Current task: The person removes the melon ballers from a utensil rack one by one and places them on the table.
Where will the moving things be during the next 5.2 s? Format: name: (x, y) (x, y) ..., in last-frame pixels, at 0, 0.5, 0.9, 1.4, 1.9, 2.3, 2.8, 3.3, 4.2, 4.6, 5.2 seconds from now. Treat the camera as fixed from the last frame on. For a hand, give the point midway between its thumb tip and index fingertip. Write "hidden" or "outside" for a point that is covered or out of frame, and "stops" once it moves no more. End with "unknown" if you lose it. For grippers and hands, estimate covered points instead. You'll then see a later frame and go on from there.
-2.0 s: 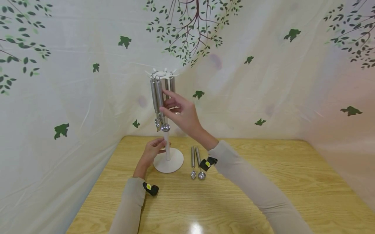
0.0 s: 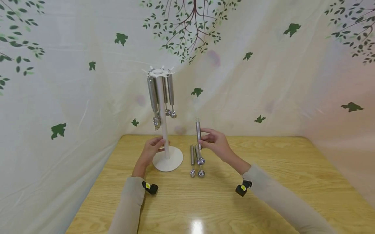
steel melon baller: (199, 142) (205, 151) (208, 154) (208, 157) (209, 157) (207, 159) stops
right hand: (200, 136) (206, 144) (209, 148) (209, 153) (209, 153) (207, 154) (206, 156) (205, 157) (206, 158) (205, 158) (206, 155)

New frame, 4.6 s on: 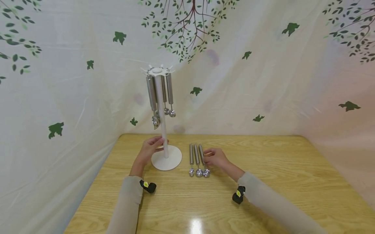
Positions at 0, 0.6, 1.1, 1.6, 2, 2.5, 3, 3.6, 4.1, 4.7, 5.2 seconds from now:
right hand: (204, 157) (205, 154) (204, 146) (194, 120) (187, 101) (180, 92) (174, 87) (170, 87) stops

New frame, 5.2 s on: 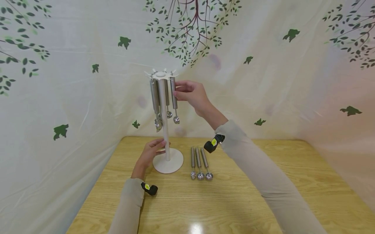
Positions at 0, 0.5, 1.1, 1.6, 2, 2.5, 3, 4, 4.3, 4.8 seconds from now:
steel melon baller: (174, 100) (176, 99) (178, 98) (182, 104) (187, 115) (195, 132) (204, 144) (213, 154) (214, 156) (214, 158)
right hand: (174, 89) (176, 87) (178, 87) (183, 93) (187, 106) (195, 123) (205, 134) (213, 145) (213, 147) (214, 148)

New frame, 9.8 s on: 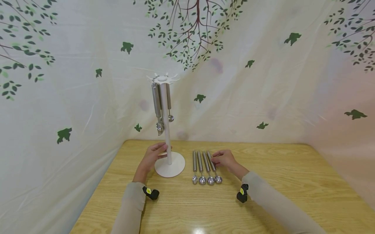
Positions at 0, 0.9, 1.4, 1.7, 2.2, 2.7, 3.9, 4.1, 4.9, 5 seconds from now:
right hand: (212, 158) (203, 142) (191, 121) (183, 109) (175, 96) (170, 93) stops

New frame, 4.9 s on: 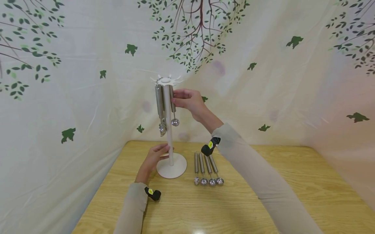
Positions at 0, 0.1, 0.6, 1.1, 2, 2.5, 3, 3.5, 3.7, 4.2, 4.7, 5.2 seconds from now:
steel melon baller: (173, 105) (174, 105) (174, 104) (175, 103) (189, 113) (202, 128) (213, 139) (221, 146) (222, 149) (225, 154) (226, 162) (226, 163)
right hand: (172, 96) (173, 96) (173, 94) (175, 93) (189, 106) (202, 121) (214, 132) (221, 139) (223, 141) (225, 148) (226, 154) (226, 155)

